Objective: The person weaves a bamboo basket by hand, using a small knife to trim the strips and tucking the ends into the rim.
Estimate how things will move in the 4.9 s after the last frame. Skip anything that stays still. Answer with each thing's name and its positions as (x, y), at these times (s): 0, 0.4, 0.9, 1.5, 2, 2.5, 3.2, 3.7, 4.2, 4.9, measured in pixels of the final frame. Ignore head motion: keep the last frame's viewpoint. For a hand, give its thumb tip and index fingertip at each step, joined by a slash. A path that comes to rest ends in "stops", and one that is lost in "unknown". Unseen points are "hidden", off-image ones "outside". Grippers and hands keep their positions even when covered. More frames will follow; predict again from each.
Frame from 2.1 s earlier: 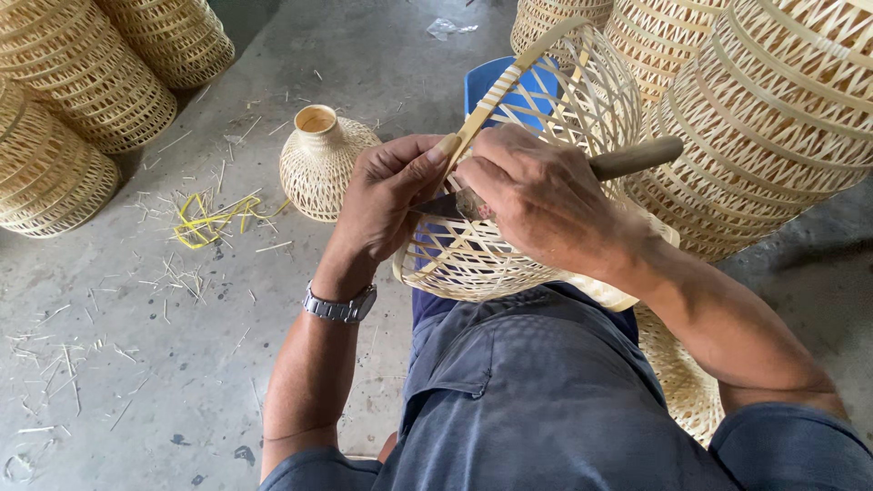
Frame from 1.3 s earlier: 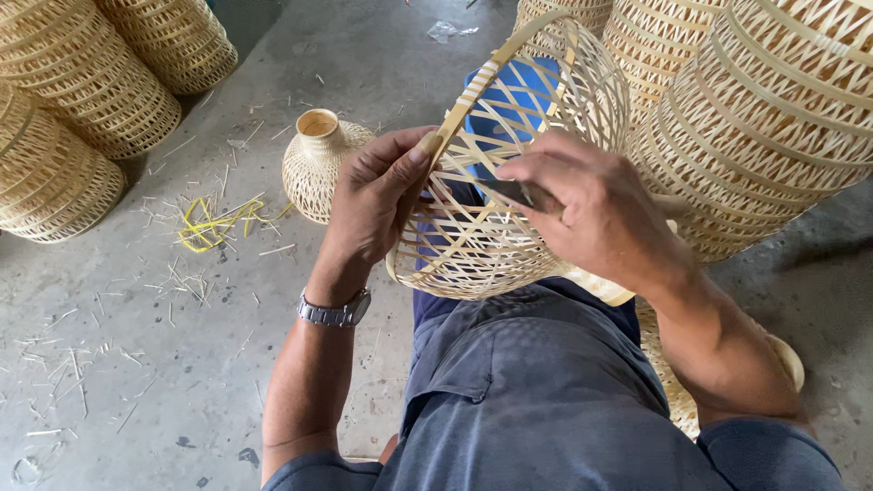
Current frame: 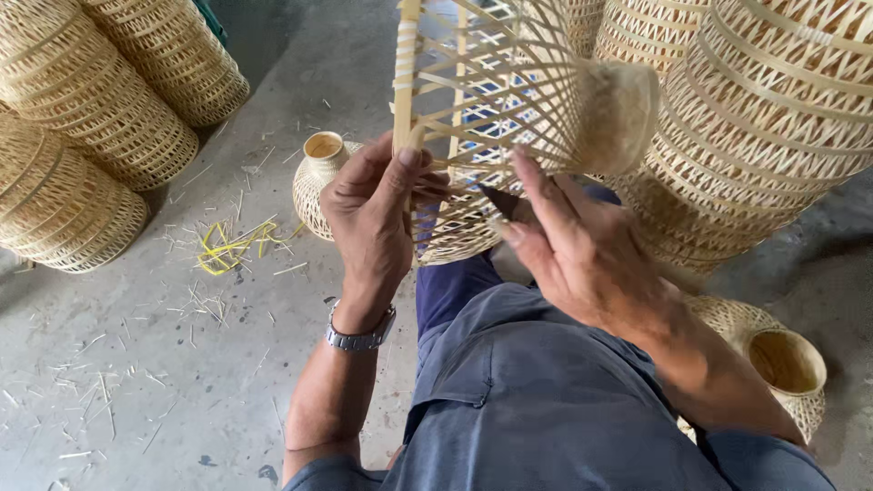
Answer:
open-weave bamboo basket: (505, 109) (460, 81) (441, 92) (446, 99) (447, 98) (432, 109) (445, 147) (446, 169) (442, 176) (443, 190)
small wooden-handled knife: (566, 232) (531, 222) (526, 220) (538, 222) (545, 214) (562, 204) (566, 208) (557, 217) (555, 223) (580, 148)
left hand: (407, 158)/(411, 131) (384, 143)/(383, 115) (366, 142)/(370, 124) (374, 150)/(378, 133) (361, 140)/(364, 122) (320, 96)/(329, 77) (347, 95)/(362, 84) (379, 116)/(388, 110) (383, 121)/(394, 118) (394, 122)/(402, 115)
right hand: (507, 226)/(520, 148) (468, 208)/(476, 125) (472, 196)/(465, 137) (464, 205)/(452, 154) (498, 187)/(498, 140) (495, 212)/(475, 137) (465, 237)/(421, 162) (456, 250)/(414, 202) (462, 254)/(420, 205) (492, 143)/(478, 105)

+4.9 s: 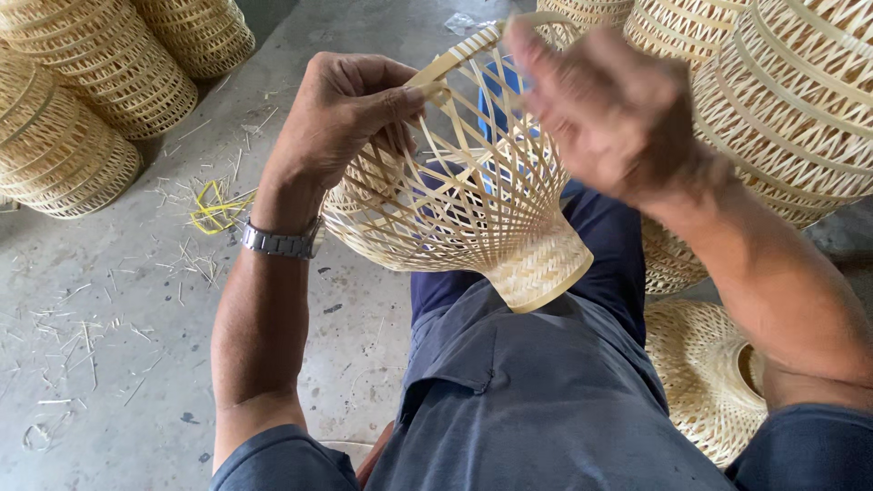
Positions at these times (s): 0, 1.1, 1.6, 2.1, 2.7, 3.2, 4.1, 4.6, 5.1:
small wooden-handled knife: (614, 136) (512, 171) (492, 159) (496, 154) (502, 153) (508, 156) (503, 159) (500, 163) (556, 174)
left hand: (420, 93)/(428, 87) (400, 82)/(412, 82) (398, 84)/(415, 77) (400, 81)/(414, 77) (397, 77)/(415, 82) (393, 80)/(412, 84) (393, 80)/(413, 86) (396, 84)/(414, 86) (434, 123)/(419, 85)
right hand: (520, 125)/(513, 81) (441, 160)/(453, 130) (426, 137)/(452, 126) (435, 135)/(468, 143) (437, 126)/(438, 99) (438, 135)/(456, 131) (428, 135)/(440, 126) (420, 142)/(429, 118) (493, 144)/(507, 131)

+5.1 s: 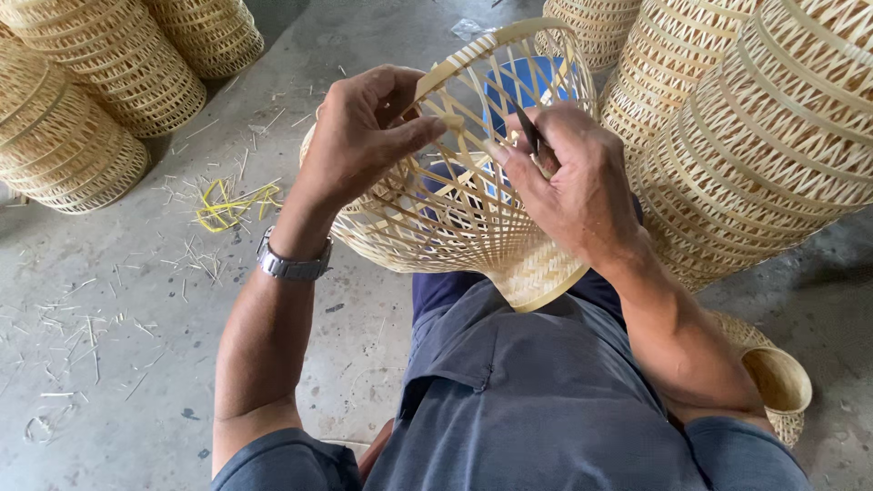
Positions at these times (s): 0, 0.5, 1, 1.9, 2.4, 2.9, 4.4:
small wooden-handled knife: (562, 177) (533, 223) (568, 251) (560, 248) (568, 241) (630, 238) (605, 177)
left hand: (442, 125)/(428, 87) (434, 114)/(436, 86) (408, 138)/(428, 76) (422, 141)/(435, 89) (418, 138)/(432, 87) (409, 132)/(421, 80) (405, 128)/(422, 80)
right hand: (500, 147)/(514, 134) (461, 206)/(463, 168) (487, 234)/(492, 157) (480, 219)/(457, 174) (497, 232)/(474, 189) (578, 187)/(597, 153) (558, 151)/(595, 91)

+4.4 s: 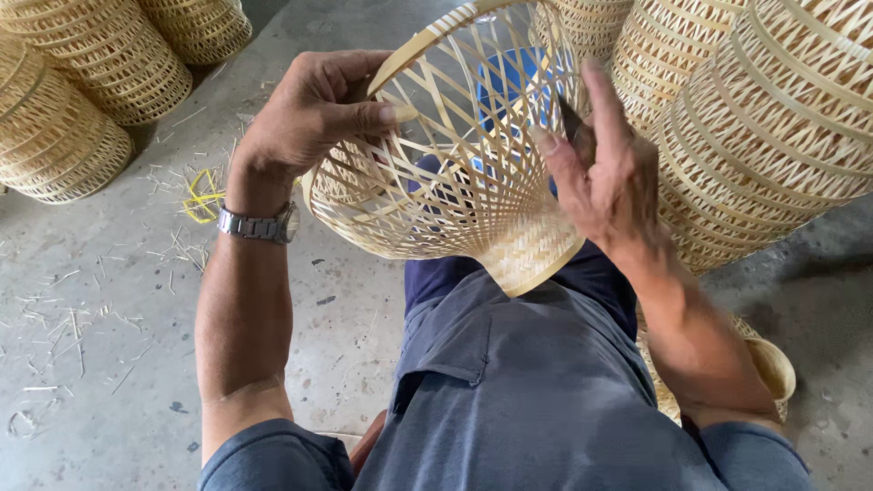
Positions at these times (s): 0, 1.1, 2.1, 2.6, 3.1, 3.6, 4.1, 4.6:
small wooden-handled knife: (597, 164) (523, 179) (527, 175) (568, 158) (526, 163) stops
left hand: (394, 114)/(411, 64) (377, 111)/(406, 105) (376, 111)/(403, 85) (389, 113)/(406, 89) (382, 104)/(405, 90) (378, 102)/(402, 92) (382, 115)/(407, 93) (391, 125)/(410, 90)
right hand: (551, 137)/(588, 75) (464, 154)/(498, 169) (469, 147)/(500, 166) (499, 121)/(505, 128) (459, 138)/(482, 152) stops

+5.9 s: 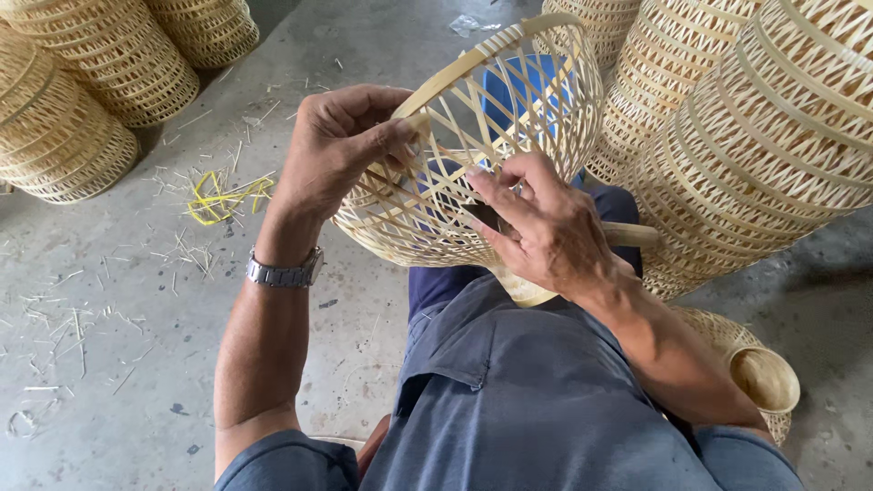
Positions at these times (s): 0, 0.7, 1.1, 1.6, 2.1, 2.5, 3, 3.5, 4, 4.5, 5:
small wooden-handled knife: (559, 226) (563, 228) (545, 209) (533, 191) (533, 194) (523, 171) (523, 160) (508, 144) (539, 181) (536, 182) (527, 191)
left hand: (408, 125)/(417, 100) (395, 109)/(403, 79) (394, 104)/(405, 79) (401, 110)/(411, 82) (402, 117)/(417, 86) (414, 122)/(428, 89) (422, 130)/(434, 89) (421, 124)/(435, 81) (416, 110)/(426, 70) (404, 112)/(403, 60) (410, 106)/(413, 75)
right hand: (476, 229)/(468, 169) (487, 217)/(492, 157) (481, 183)/(494, 163) (460, 189)/(467, 158) (465, 164)/(473, 153) (462, 146)/(469, 123) (453, 137)/(463, 113) (460, 112)/(475, 111) (465, 164)/(476, 141) (467, 164)/(473, 137) (459, 175)/(472, 146)

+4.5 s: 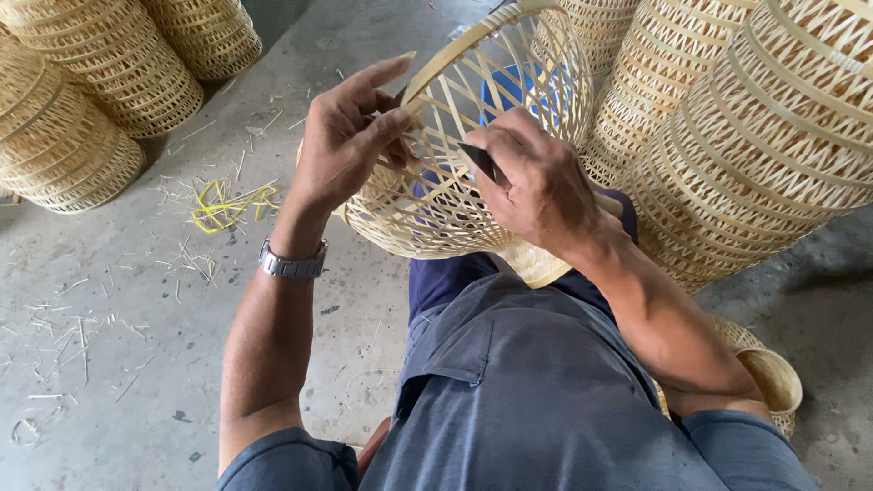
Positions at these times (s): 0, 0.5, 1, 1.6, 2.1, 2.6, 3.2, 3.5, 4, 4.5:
open-weave bamboo basket: (471, 143) (472, 147) (466, 136) (463, 132) (462, 130) (458, 129) (459, 132) (457, 132) (467, 140) (471, 143)
small wooden-handled knife: (535, 181) (526, 190) (554, 180) (538, 193) (529, 198) (542, 184) (533, 189) (529, 188) (514, 163) (509, 158)
left hand: (405, 115)/(403, 65) (411, 109)/(414, 80) (389, 93)/(391, 89) (379, 92)/(384, 88) (374, 87)/(379, 84) (370, 91)/(376, 89) (371, 96)/(376, 92) (352, 103)/(367, 98) (380, 113)/(390, 107) (394, 143)/(401, 112)
right hand: (467, 164)/(472, 138) (459, 176)/(472, 147) (497, 148)/(508, 142) (473, 175)/(488, 156) (469, 180)/(480, 145) (479, 166)/(488, 148) (465, 174)/(481, 155) (465, 181)/(478, 162) (431, 151)/(443, 130) (431, 158)/(436, 131)

